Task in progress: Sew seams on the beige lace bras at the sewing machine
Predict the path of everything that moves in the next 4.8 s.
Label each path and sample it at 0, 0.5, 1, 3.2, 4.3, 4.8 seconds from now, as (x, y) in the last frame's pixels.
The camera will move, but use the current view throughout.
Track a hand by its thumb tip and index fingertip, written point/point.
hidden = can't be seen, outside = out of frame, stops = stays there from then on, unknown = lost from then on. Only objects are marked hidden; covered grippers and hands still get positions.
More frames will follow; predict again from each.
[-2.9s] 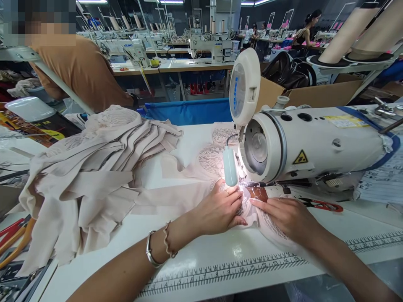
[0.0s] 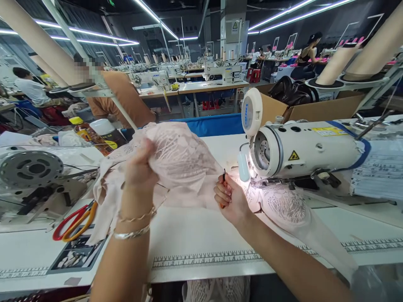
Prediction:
beige lace bra: hidden hidden (238, 268) outside outside outside
small thread snips: (224, 182) (230, 191) (277, 289) outside outside outside
right hand: (223, 169)/(224, 181) (231, 181)/(225, 196) (269, 295)/(262, 301) outside outside outside

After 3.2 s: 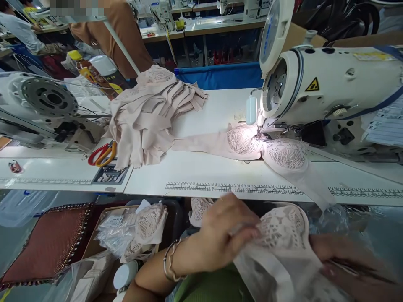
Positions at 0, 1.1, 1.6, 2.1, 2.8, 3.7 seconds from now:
beige lace bra: (278, 247) (253, 222) (253, 222) (259, 230) (263, 230) (261, 233)
small thread snips: (353, 270) (310, 238) (314, 232) (288, 235) (297, 233) (304, 225)
left hand: (265, 231)/(266, 218) (234, 211)/(229, 213) (232, 212)/(229, 212) (268, 233)/(261, 239) (264, 227)/(252, 232) (274, 220)/(269, 229)
right hand: (301, 251)/(302, 266) (290, 225)/(295, 235) (295, 222)/(294, 227) (267, 231)/(270, 233) (279, 222)/(287, 235) (291, 217)/(287, 235)

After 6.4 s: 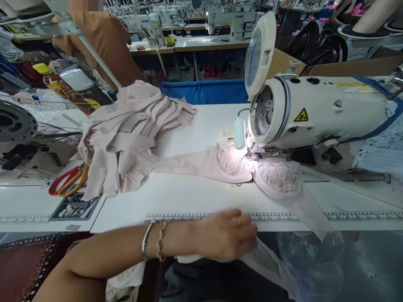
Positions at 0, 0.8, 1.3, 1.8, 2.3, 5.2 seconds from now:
small thread snips: hidden (275, 163) (267, 173) (265, 174) (263, 173) hidden
left hand: (250, 241)/(247, 239) (242, 173)/(243, 178) (241, 172)/(247, 165) (231, 166)/(240, 168) (230, 163)/(237, 168) (242, 170)/(247, 167)

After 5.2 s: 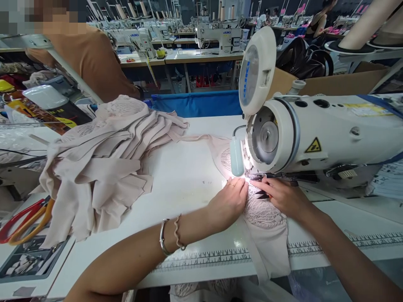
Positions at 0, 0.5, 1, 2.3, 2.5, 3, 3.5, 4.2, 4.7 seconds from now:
beige lace bra: (252, 201) (248, 197) (237, 190) (232, 178) (231, 190) (234, 187) (235, 187) (230, 181) (225, 175)
small thread snips: hidden (261, 194) hidden (267, 199) (268, 201) (271, 206) (271, 205) (269, 205) (272, 207)
left hand: (242, 193)/(247, 188) (238, 185)/(247, 181) (248, 199)/(249, 199) (234, 210)/(221, 209) (242, 189)/(218, 191) (239, 191)/(237, 198) (239, 187)/(241, 191) (241, 185)/(238, 189) (238, 189)/(237, 193)

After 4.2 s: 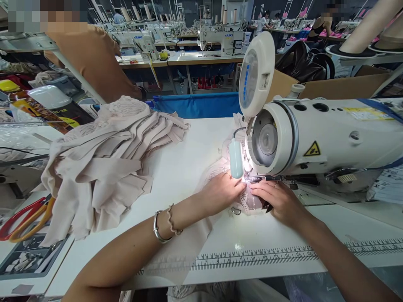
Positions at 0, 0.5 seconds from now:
beige lace bra: (230, 183) (224, 177)
right hand: (269, 193)/(249, 193) (258, 197)/(252, 200)

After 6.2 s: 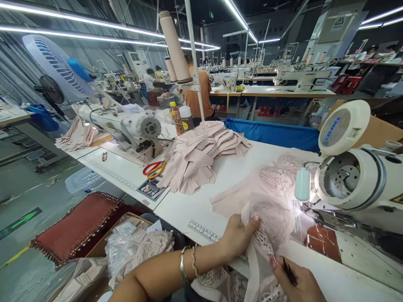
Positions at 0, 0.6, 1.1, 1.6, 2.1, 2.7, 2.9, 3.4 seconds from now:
beige lace bra: (264, 247) (304, 277) (309, 260) (305, 274) (301, 272) (301, 270) (307, 274) (299, 249)
small thread snips: (289, 272) (333, 291) (322, 230) (317, 233) (308, 237) (312, 236) (320, 241) (314, 230)
left hand: (262, 212)/(261, 224) (298, 269)/(308, 262) (298, 228)/(298, 227) (306, 250)/(300, 228) (304, 248)/(304, 223) (305, 245)/(302, 218) (302, 244)/(309, 233) (288, 224)/(295, 228)
right hand: (270, 252)/(279, 279) (321, 290)/outside (310, 223)/(320, 238) (309, 226)/(317, 237) (316, 237)/(300, 218) (316, 234)/(303, 220) (317, 234)/(306, 225) (308, 220)/(304, 225)

